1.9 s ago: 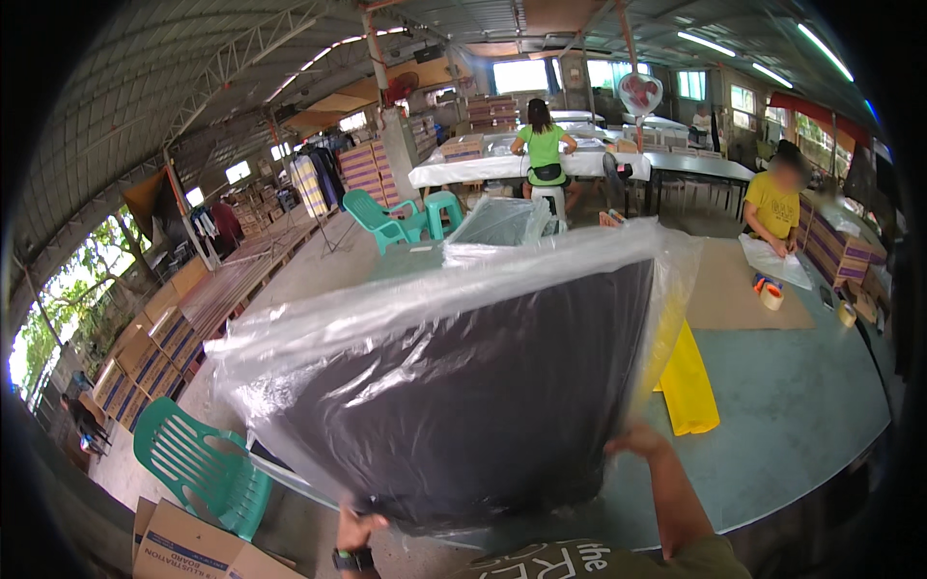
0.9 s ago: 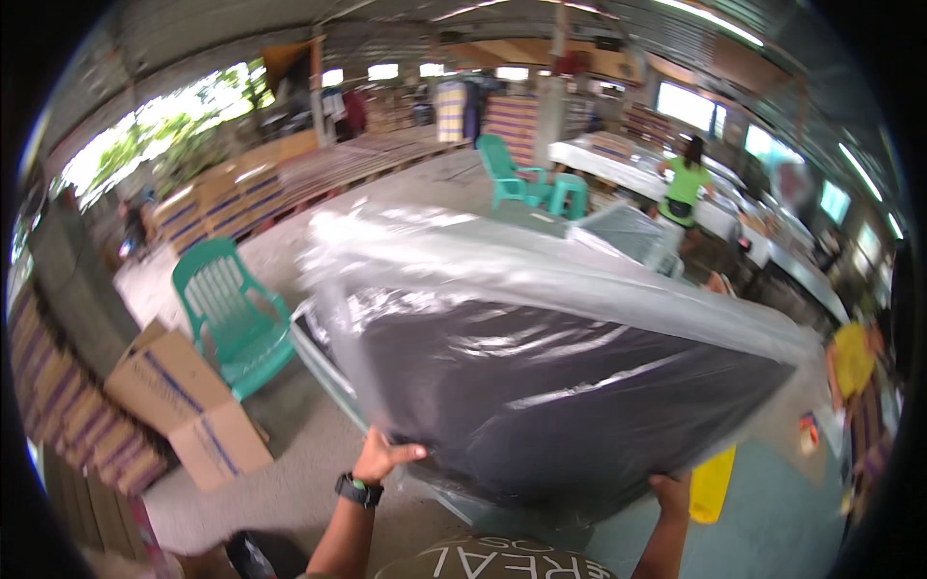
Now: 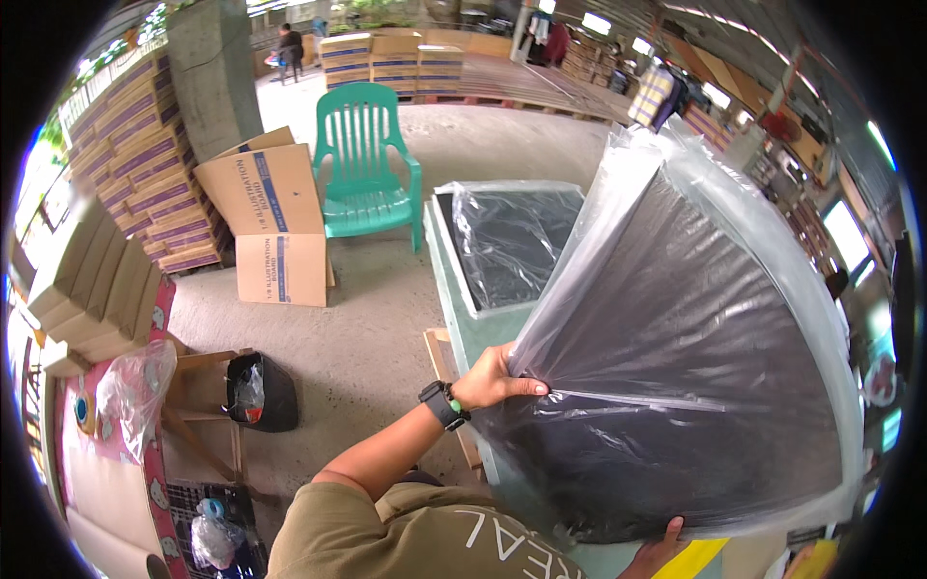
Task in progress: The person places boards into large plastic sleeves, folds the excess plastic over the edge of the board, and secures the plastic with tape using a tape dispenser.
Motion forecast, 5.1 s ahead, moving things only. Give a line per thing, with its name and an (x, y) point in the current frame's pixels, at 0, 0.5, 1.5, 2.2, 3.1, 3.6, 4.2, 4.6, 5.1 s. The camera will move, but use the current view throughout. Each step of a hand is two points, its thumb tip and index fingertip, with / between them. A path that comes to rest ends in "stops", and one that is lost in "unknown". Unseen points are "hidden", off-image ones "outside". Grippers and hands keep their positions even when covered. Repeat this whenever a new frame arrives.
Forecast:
bundle of black boards in clear plastic sleeves: (681, 362) (405, 268) (306, 193) (398, 164) (570, 183) (640, 197) (699, 221) (734, 251) (773, 309)
left hand: (543, 393)/(546, 356) (329, 308)/(324, 302) (262, 224)/(262, 233) (344, 164)/(347, 167) (532, 161)/(530, 163) (617, 171)/(613, 174) (676, 199)/(672, 200) (719, 227)/(718, 230) (764, 284)/(764, 287)
right hand: (679, 519)/(700, 509) (505, 306)/(521, 290) (358, 177)/(364, 175) (419, 194)/(438, 198) (582, 213)/(591, 220) (646, 222)/(651, 231) (708, 243)/(710, 250) (733, 269)/(735, 278) (769, 326)/(770, 336)

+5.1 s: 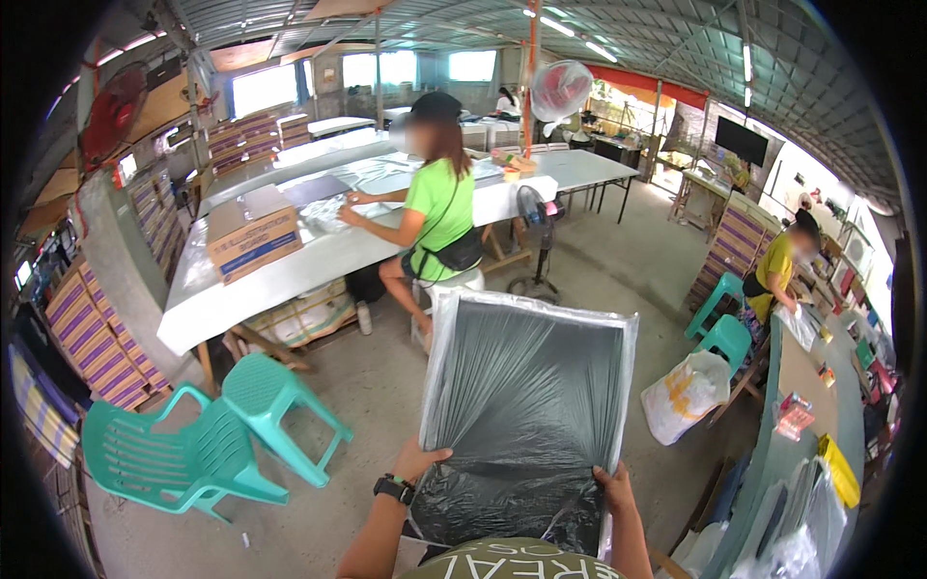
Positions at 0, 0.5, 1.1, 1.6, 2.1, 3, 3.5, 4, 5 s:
bundle of black boards in clear plastic sleeves: (524, 431) (576, 320) (586, 238) (514, 189) (464, 187) (457, 196) (456, 195) (457, 195) (455, 171)
white board in clear plastic sleeve: (380, 171) (380, 171) (380, 171) (380, 171) (380, 171) (457, 163) (475, 114) (456, 185) (450, 173)
left hand: (452, 452)/(441, 434) (522, 324)/(516, 315) (550, 249)/(544, 246) (492, 210)/(486, 210) (452, 197)/(439, 199) (451, 200)/(441, 205) (448, 204)/(440, 209) (434, 202)/(436, 207) (434, 175)/(425, 179)
right hand: (595, 469)/(602, 456) (623, 361)/(629, 356) (624, 267)/(630, 266) (552, 191)/(551, 191) (488, 179)/(487, 183) (484, 168)/(486, 170) (512, 122)/(511, 121) (501, 192)/(498, 192) (487, 172)/(491, 173)

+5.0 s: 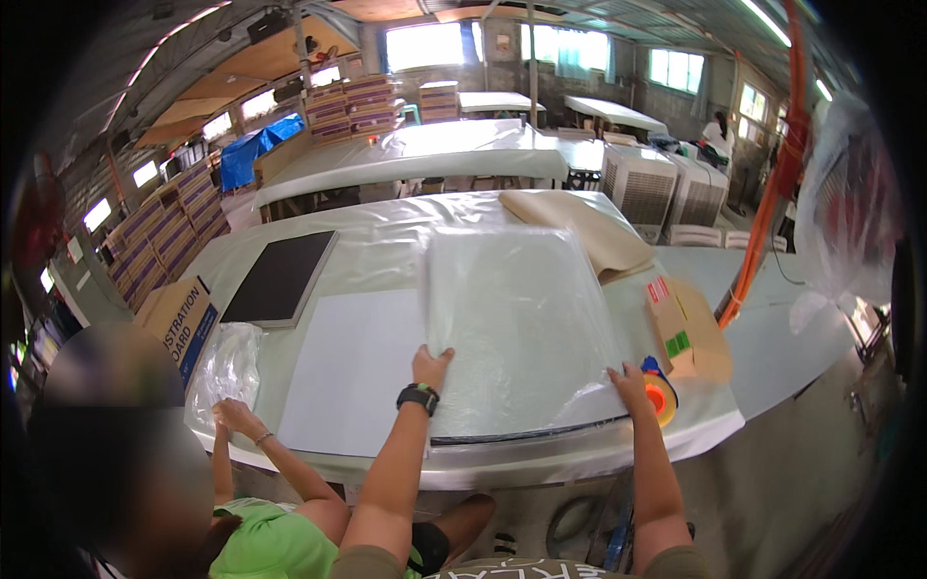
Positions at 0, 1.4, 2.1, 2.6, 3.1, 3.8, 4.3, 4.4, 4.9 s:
bundle of black boards in clear plastic sleeves: (521, 345) (512, 358) (518, 354) (488, 422) (480, 446) (475, 453) (402, 411) (391, 395) (337, 389)
white board in clear plastic sleeve: (521, 330) (514, 345) (520, 343) (490, 407) (488, 432) (529, 352) (525, 340) (526, 340) (528, 313)
left hand: (451, 351)/(434, 350) (469, 365)/(449, 366) (469, 365)/(446, 366) (396, 441)/(400, 444) (387, 467)/(392, 466) (415, 484)/(414, 479) (355, 460)/(344, 447) (336, 448)/(323, 435) (292, 406)/(272, 394)
right hand: (605, 369)/(619, 362) (617, 376)/(628, 369) (613, 379)/(626, 371) (598, 445)/(600, 449) (606, 446)/(614, 442) (619, 386)/(621, 376) (610, 388)/(617, 372) (610, 389)/(618, 373) (452, 413)/(447, 406)

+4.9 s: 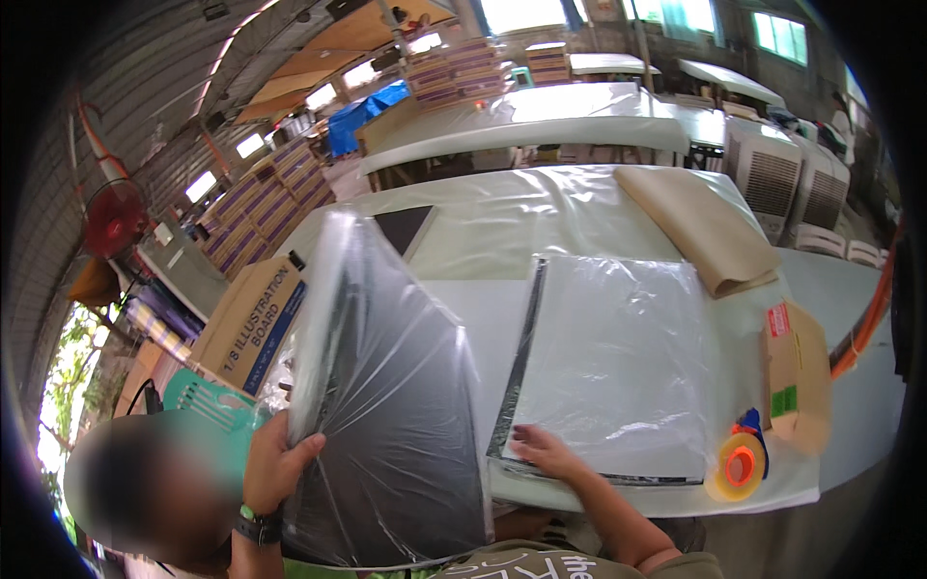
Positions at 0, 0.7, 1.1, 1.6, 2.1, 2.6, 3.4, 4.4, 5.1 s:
bundle of black boards in clear plastic sleeves: (384, 413) (389, 366) (343, 286) (497, 344) (395, 256) (388, 265) (373, 240) stops
white board in clear plastic sleeve: (616, 362) (482, 306) stops
left hand: (319, 440)/(305, 420) (333, 445)/(328, 393) (209, 325)/(207, 298) (434, 391)/(419, 376) (394, 363)/(380, 354) (421, 398)/(399, 388) (413, 391)/(389, 378) unknown
right hand: (518, 439)/(518, 425) (462, 418)/(431, 434) (494, 349)/(483, 341) (604, 348)/(601, 340) (464, 265)/(472, 262) (412, 282)/(426, 273) (421, 318)/(400, 300) outside outside

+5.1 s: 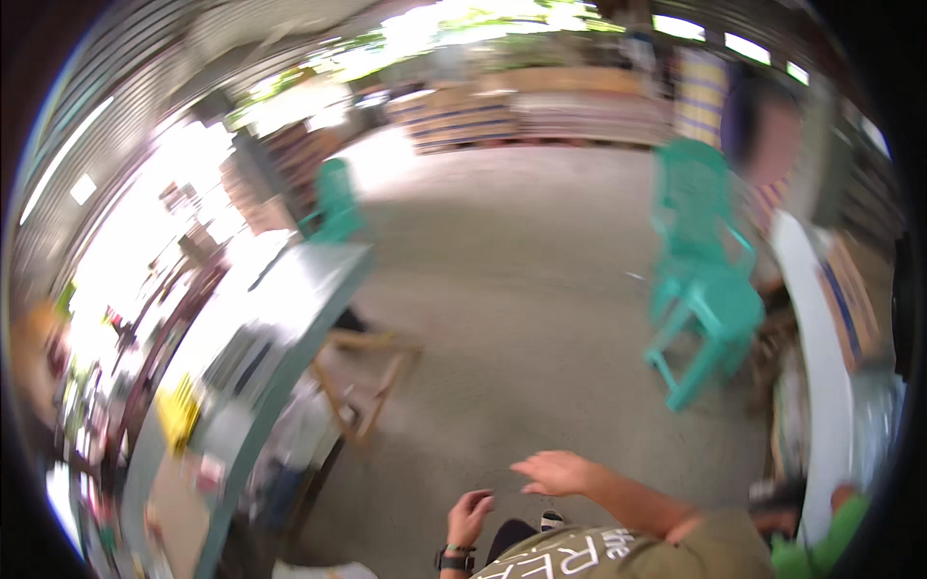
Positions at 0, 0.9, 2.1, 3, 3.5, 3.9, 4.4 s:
left hand: (491, 501)/(489, 494) (750, 348)/(754, 346) unknown
right hand: (527, 495)/(515, 474) (734, 420)/(739, 422) (878, 409)/(875, 411) (865, 443)/(865, 445) stops

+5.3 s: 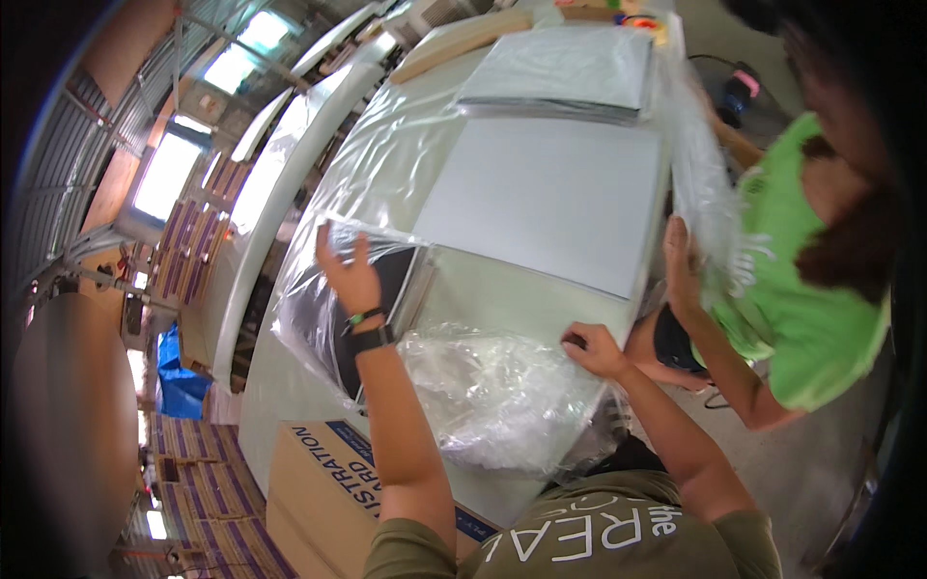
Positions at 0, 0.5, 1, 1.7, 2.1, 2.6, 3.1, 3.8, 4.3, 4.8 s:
left hand: (360, 238)/(328, 223) (396, 529)/(371, 491) outside unknown
right hand: (567, 346)/(566, 342) (708, 511)/(711, 507) (731, 574)/(729, 572) outside outside unknown

